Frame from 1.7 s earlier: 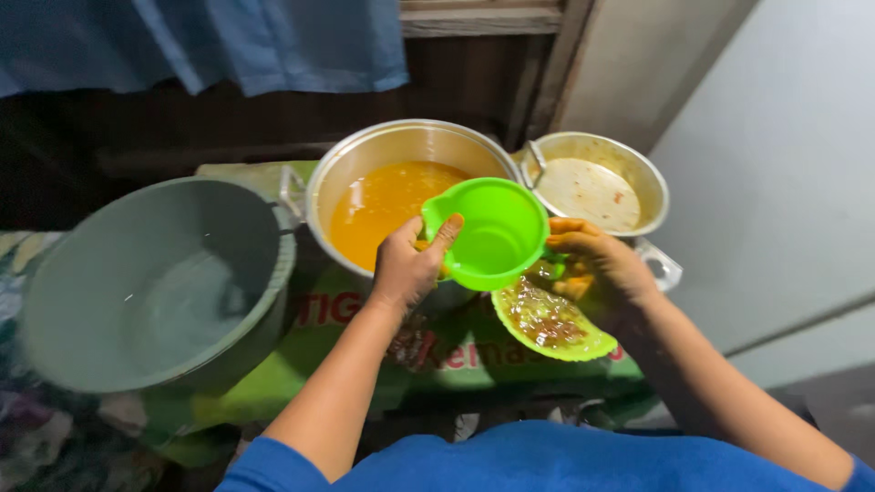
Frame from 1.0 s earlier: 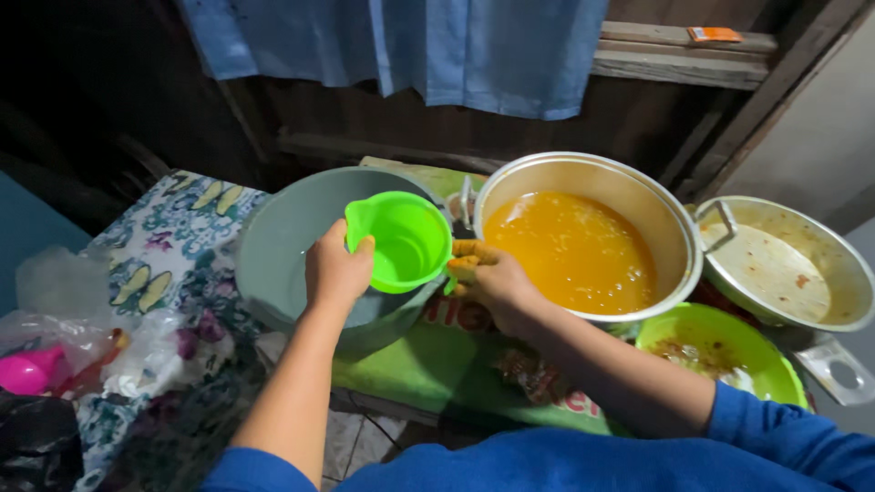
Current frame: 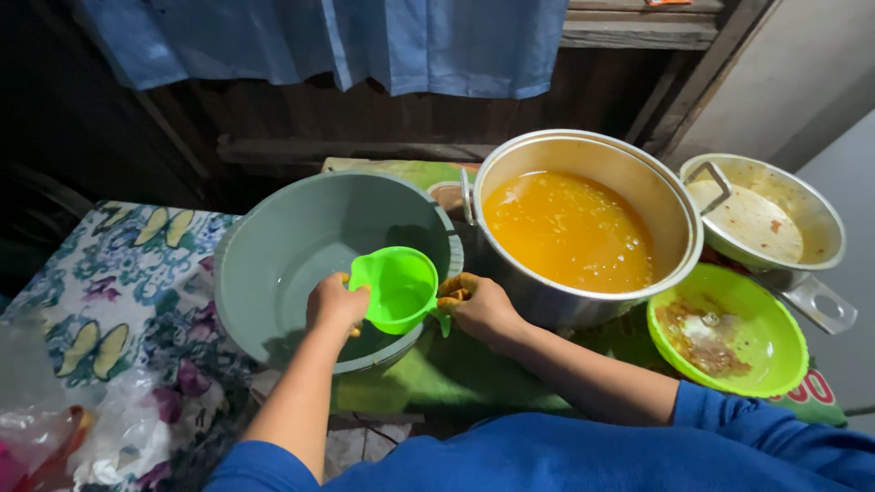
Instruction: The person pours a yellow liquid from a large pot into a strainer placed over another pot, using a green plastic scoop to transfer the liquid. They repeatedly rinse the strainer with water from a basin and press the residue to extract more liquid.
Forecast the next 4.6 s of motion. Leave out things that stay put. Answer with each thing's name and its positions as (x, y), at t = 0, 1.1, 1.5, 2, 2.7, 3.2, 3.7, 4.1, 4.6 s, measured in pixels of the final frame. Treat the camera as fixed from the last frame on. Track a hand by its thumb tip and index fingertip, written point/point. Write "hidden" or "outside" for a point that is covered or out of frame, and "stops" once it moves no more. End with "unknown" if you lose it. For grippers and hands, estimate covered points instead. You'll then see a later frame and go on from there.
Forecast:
green plastic scoop with handle: (396, 288) (763, 222) (719, 329) (754, 304) (786, 253) (638, 217) (614, 220) stops
left hand: (363, 290)/(353, 282) (660, 202)/(643, 199) (738, 236)/(720, 237) (744, 275)/(708, 259) (767, 254)/(731, 245) (647, 243)/(615, 241) (632, 246)/(600, 243) stops
right hand: (442, 304)/(441, 296) (809, 255)/(790, 270) (755, 342)/(774, 366) (773, 312)/(774, 337) (842, 277)/(809, 305) (685, 365)/(659, 335) (683, 313)/(692, 299) (680, 363)/(661, 326) (696, 328)/(674, 315)

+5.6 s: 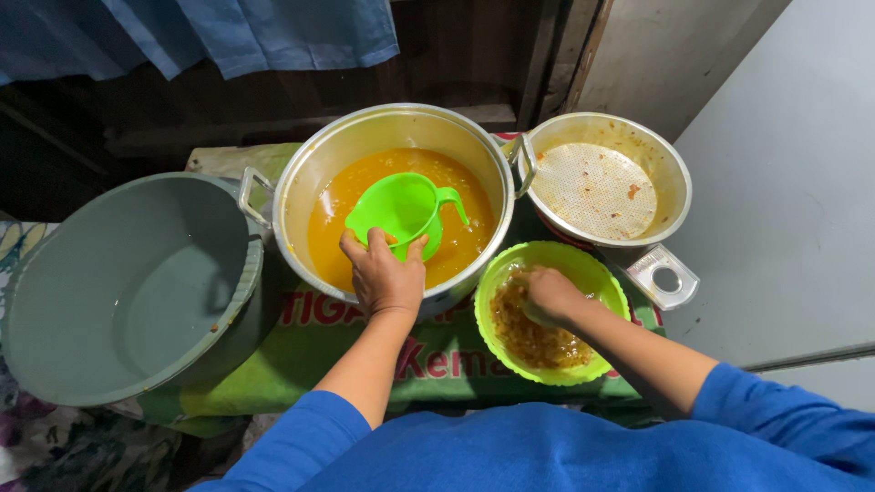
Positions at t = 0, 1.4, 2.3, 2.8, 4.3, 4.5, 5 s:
green plastic scoop with handle: (396, 215) (532, 191) (592, 293) (580, 285) (546, 302) (567, 297) (588, 219)
round metal strainer: (603, 180) (603, 180) (592, 172) (690, 93) (405, 189) (407, 194) (417, 197)
left hand: (424, 241)/(387, 240) (514, 243)/(505, 216) (558, 207)/(553, 209) (595, 170)/(585, 146) (385, 247)/(387, 232) stops
right hand: (522, 294)/(506, 276) (586, 228)/(564, 244) (625, 326)/(606, 333) (608, 303)/(599, 335) (587, 308)/(593, 295) (610, 294)/(606, 293) (651, 202)/(644, 205)

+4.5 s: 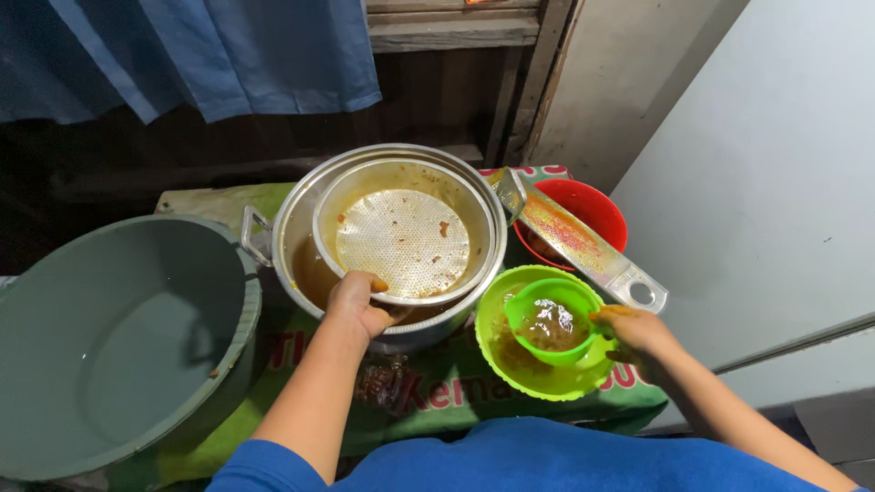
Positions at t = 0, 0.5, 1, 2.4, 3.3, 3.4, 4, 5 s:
green plastic scoop with handle: (555, 321) (573, 249) (531, 218) (559, 222) (549, 311) (548, 311) (534, 334) (521, 205)
right hand: (595, 316)/(590, 315) (628, 231)/(621, 234) (565, 192)/(568, 185) (599, 215)/(606, 203) (554, 349)/(560, 314) (552, 348)/(561, 315) (567, 334)/(571, 327) (554, 206)/(567, 191)

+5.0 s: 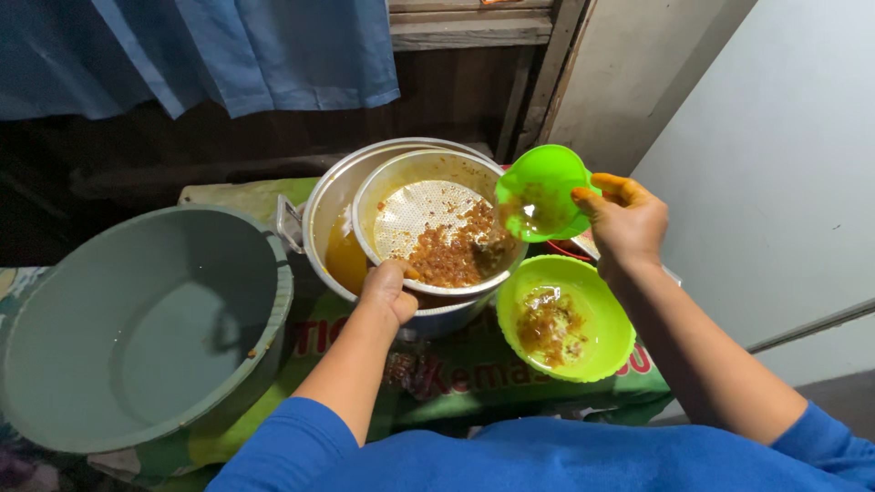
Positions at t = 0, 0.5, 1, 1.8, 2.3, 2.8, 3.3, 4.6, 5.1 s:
green plastic scoop with handle: (545, 194) (514, 197) (495, 183) (572, 299) (555, 319) (554, 315) (586, 227) (487, 193) (590, 256)
right hand: (578, 194)/(589, 181) (523, 200)/(539, 189) (509, 217)/(524, 201) (572, 327)/(579, 295) (562, 334)/(580, 314) (588, 314)/(590, 313) (635, 234)/(638, 230) (504, 231)/(504, 227) (632, 253)/(631, 251)

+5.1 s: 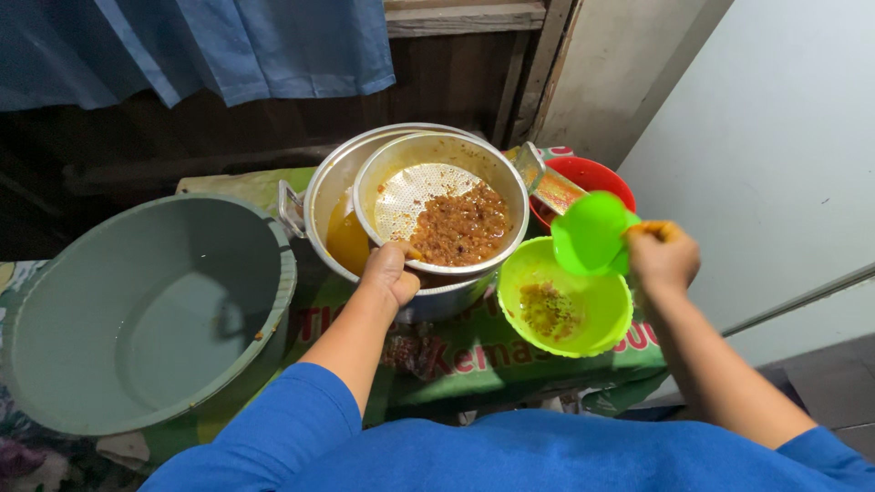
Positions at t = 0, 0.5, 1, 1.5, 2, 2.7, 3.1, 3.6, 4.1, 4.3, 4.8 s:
green plastic scoop with handle: (593, 235) (576, 279) (556, 296) (587, 241) (550, 156) (562, 135) (643, 189) (645, 203) stops
right hand: (635, 231)/(634, 229) (567, 308)/(573, 299) (567, 312)/(570, 310) (621, 249)/(624, 253) (562, 176)/(568, 172) (590, 161)/(595, 158) (664, 200)/(661, 205) (655, 225)/(652, 224) (629, 268)/(648, 285) (598, 306)/(597, 319) (617, 324)/(613, 323)

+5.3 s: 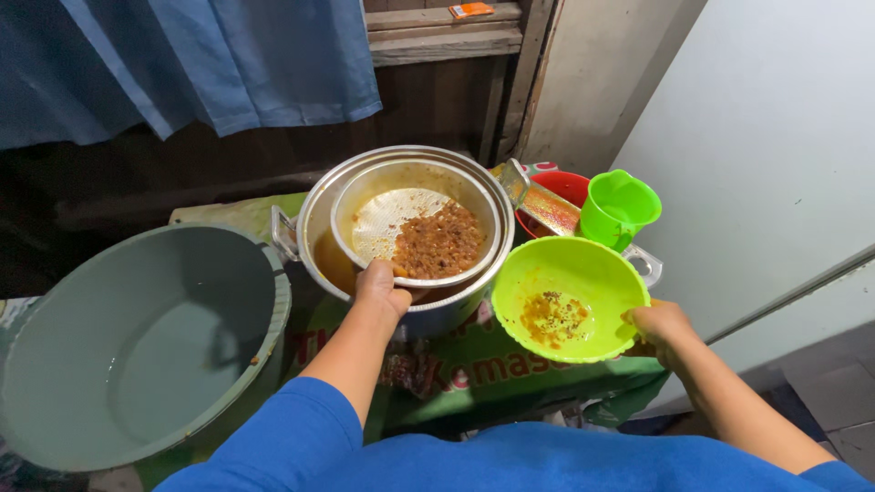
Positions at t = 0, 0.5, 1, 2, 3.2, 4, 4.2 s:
lime green plastic bowl: (570, 298) (583, 273) (603, 258) (541, 96) (412, 144) (495, 122) (541, 171)
round metal strainer: (416, 221) (401, 224) (395, 217) (397, 214) (398, 224) (398, 214) (397, 213)
right hand: (625, 315)/(620, 312) (650, 268)/(645, 271) (670, 239)/(669, 244) (604, 109)/(602, 99) (488, 144)/(478, 99) (555, 162)/(548, 157) (597, 199)/(588, 194)

